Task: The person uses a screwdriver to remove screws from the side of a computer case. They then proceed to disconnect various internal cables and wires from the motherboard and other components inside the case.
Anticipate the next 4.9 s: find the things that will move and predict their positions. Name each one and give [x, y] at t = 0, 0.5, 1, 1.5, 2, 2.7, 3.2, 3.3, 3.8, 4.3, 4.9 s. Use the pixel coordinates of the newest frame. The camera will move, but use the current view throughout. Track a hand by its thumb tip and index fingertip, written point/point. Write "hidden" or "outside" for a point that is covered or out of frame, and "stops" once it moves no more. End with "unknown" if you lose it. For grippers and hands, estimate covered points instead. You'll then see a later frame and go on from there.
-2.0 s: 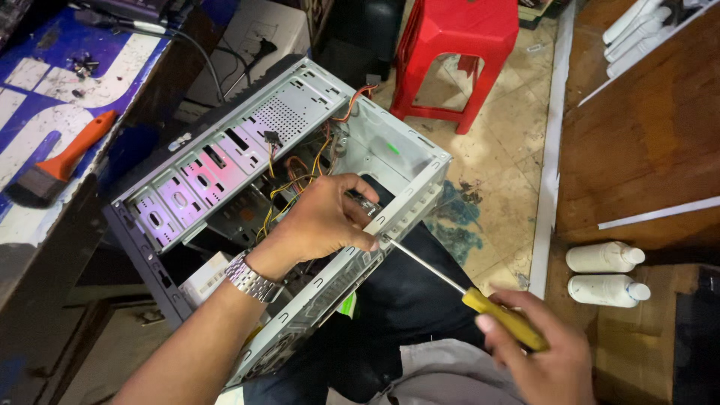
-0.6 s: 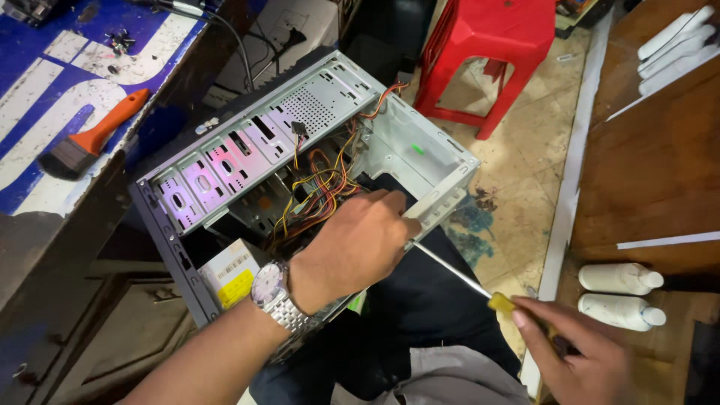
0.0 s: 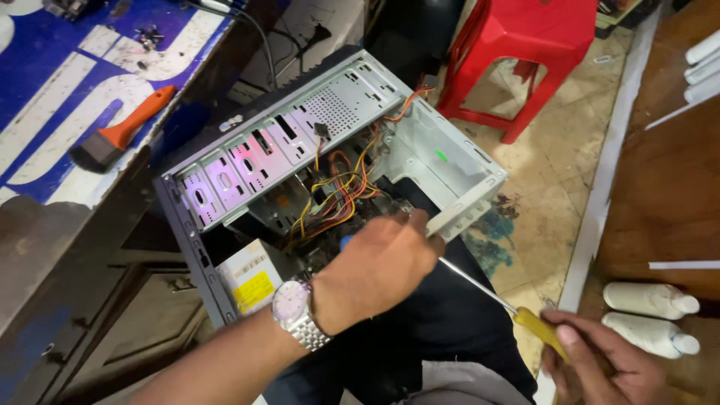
yellow-handled screwdriver: [522, 316] [545, 314] [590, 279] [577, 274] [572, 276] [568, 283] [567, 280] [565, 280] [572, 278] [569, 279] [566, 280]
open computer case: [326, 208] [330, 205] [337, 193] [341, 188] [338, 185] [333, 184] [331, 188] [331, 188] stops
left hand: [413, 252]/[416, 258] [421, 249]/[433, 247] [402, 193]/[408, 194] [463, 219]/[468, 189] [474, 213]/[482, 200] [471, 215]/[484, 204] stops
right hand: [554, 332]/[543, 318] [565, 344]/[577, 327] [624, 302]/[624, 287] [603, 298]/[605, 282] [601, 306]/[600, 278] [577, 308]/[588, 284] [637, 285]/[595, 281] [602, 287]/[571, 314] [610, 306]/[600, 276] [590, 304]/[585, 286] [583, 307]/[593, 277]

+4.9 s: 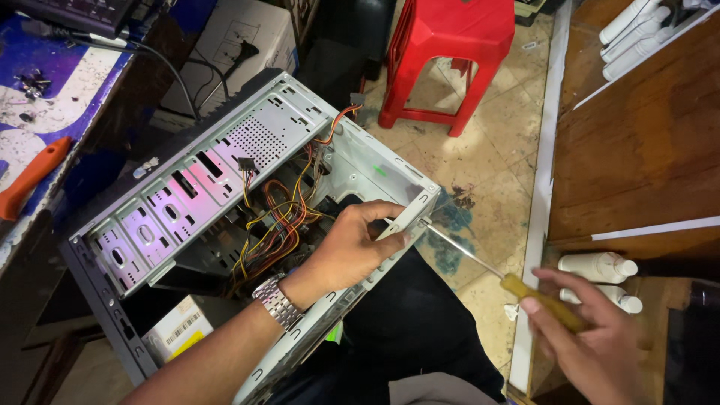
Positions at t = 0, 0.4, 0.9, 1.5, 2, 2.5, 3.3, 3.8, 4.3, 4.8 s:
yellow-handled screwdriver: [509, 281] [512, 280] [513, 282] [509, 283] [512, 284] [530, 265] [469, 222] [544, 217] [539, 209] [430, 48]
perforated metal bracket: [412, 236] [412, 236] [412, 236] hidden hidden hidden [397, 250] [468, 221] [453, 219] [334, 153]
open computer case: [254, 230] [255, 230] [255, 229] [254, 232] [255, 232] [256, 230] [251, 246] stops
left hand: [410, 234]/[419, 225] [410, 235]/[417, 226] [399, 242]/[416, 224] [408, 235]/[424, 201] [397, 231]/[406, 227] [398, 230]/[435, 210] [386, 196]/[384, 203] [367, 188]/[381, 199] [413, 226]/[406, 235] [330, 172]/[324, 188]
right hand: [525, 307]/[532, 274] [555, 285]/[527, 275] [520, 309]/[533, 288] [514, 301]/[527, 291] [517, 301]/[530, 295] [547, 292]/[515, 275] [421, 226]/[428, 229] [495, 206]/[507, 220] [485, 198]/[490, 205] [419, 80]/[408, 28]

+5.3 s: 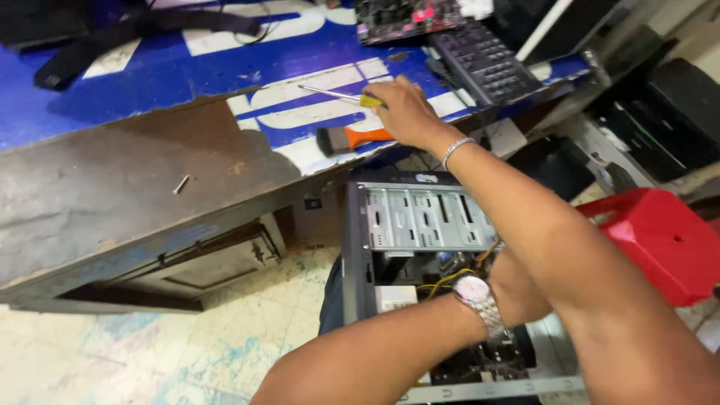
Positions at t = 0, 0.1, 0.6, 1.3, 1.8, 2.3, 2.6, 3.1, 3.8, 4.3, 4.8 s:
orange-handled paintbrush: [354, 138] [354, 138] [358, 141] outside outside outside outside outside outside outside outside
perforated metal bracket: hidden hidden hidden [563, 283] [563, 285] [564, 283] [569, 284] [573, 291] [593, 299] [586, 297] [581, 299]
left hand: [548, 260]/[548, 277] [535, 261]/[536, 277] [529, 262]/[531, 272] [552, 284]/[527, 290] [547, 287]/[521, 287] [556, 290]/[522, 288] [555, 292]/[525, 290] [559, 293]/[530, 291] [573, 296]/[538, 297] [567, 294]/[534, 299] [564, 295]/[532, 298]
right hand: [373, 112]/[363, 93] [370, 110]/[360, 94] [373, 146]/[379, 133] outside outside outside outside outside outside outside outside

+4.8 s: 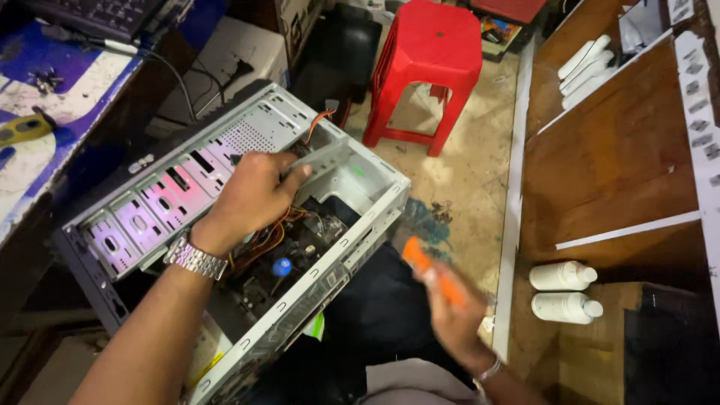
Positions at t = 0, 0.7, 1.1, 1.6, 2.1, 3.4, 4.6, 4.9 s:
orange-handled paintbrush: [425, 266] [368, 326] [350, 342] [124, 175] outside outside stops
perforated metal bracket: [322, 161] [323, 153] [312, 149] hidden hidden [385, 233] stops
left hand: [309, 169]/[286, 192] [311, 163]/[292, 185] [302, 163]/[292, 178] [329, 156]/[326, 151] [285, 155]/[282, 152] [358, 247]/[341, 259] [356, 261]/[336, 259] [360, 263]/[340, 260]
right hand: [431, 275]/[430, 266] [388, 352]/[375, 343] [364, 359]/[352, 335] [127, 190]/[97, 176] [61, 243]/outside [413, 215]/[413, 201] [390, 225]/[384, 240] [389, 229]/[385, 245]

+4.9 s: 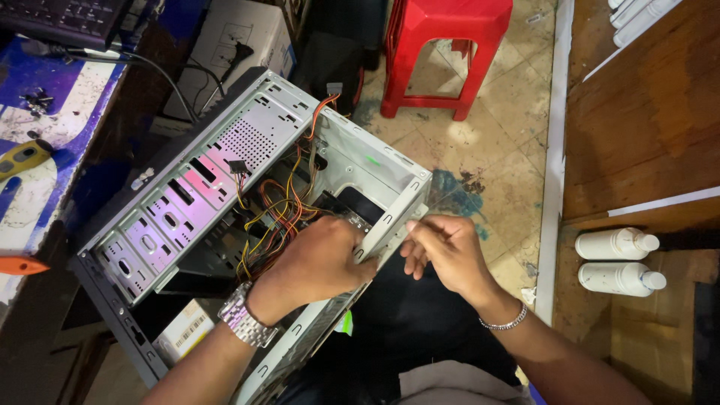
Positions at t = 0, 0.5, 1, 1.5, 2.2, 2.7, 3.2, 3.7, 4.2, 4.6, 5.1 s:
yellow-handled screwdriver: [11, 164] [11, 164] [11, 164] [11, 164] [11, 164] [11, 164] [37, 151] outside [426, 214] [416, 213] [463, 257]
small metal screw: hidden hidden hidden hidden hidden hidden hidden hidden [279, 163] [285, 163] [362, 207]
left hand: [377, 269]/[356, 264] [383, 264]/[354, 264] [384, 263]/[357, 261] [376, 257]/[358, 258] [295, 177]/[320, 162] [352, 146]/[355, 158] [251, 134]/[262, 138] [231, 120]/[250, 100] [265, 158]/[275, 154] [275, 161]/[280, 150] [354, 199]/[357, 203]
right hand: [408, 225]/[405, 243] [421, 227]/[421, 248] [417, 227]/[412, 249] [408, 217]/[399, 244] [451, 177]/[442, 198] [100, 199]/[76, 184] [63, 141]/[46, 142] [252, 16]/outside [446, 235]/[455, 208] [435, 236]/[440, 212] [498, 277]/[484, 258]

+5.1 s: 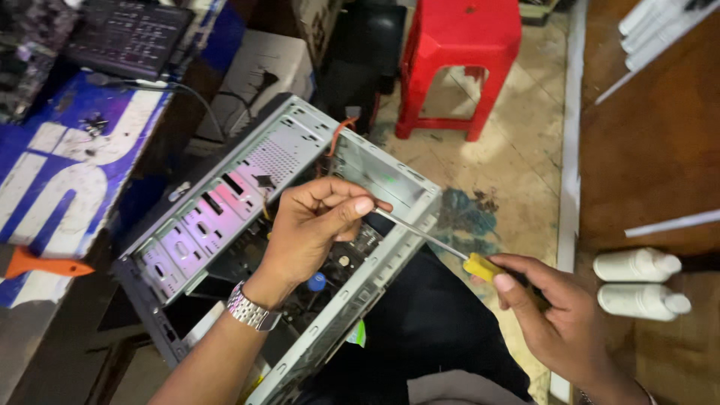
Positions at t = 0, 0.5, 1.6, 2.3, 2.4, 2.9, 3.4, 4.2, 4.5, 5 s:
yellow-handled screwdriver: [470, 261] [525, 287] [515, 281] [511, 276] [512, 276] [517, 268] [519, 264] [516, 272] [518, 271] [522, 261]
perforated metal bracket: [403, 254] [403, 254] [413, 239] [412, 240] [413, 241] [416, 238] [415, 236] [404, 251] stops
small metal screw: [375, 208] [438, 226] [428, 222] stops
left hand: [367, 201]/[371, 205] [407, 232]/[399, 206] [405, 238]/[420, 219] [405, 237]/[416, 218] [406, 240]/[418, 217] [406, 239]/[419, 213] [407, 237]/[424, 210] [389, 219]/[401, 204] [357, 209]/[372, 189] [365, 191]/[365, 190]
right hand: [502, 278]/[490, 261] [549, 308]/[548, 289] [533, 300]/[534, 281] [531, 297]/[532, 276] [520, 300]/[535, 276] [537, 281]/[528, 265] [539, 280]/[530, 263] [531, 265]/[551, 313] [532, 271]/[539, 311] [524, 283]/[525, 261]

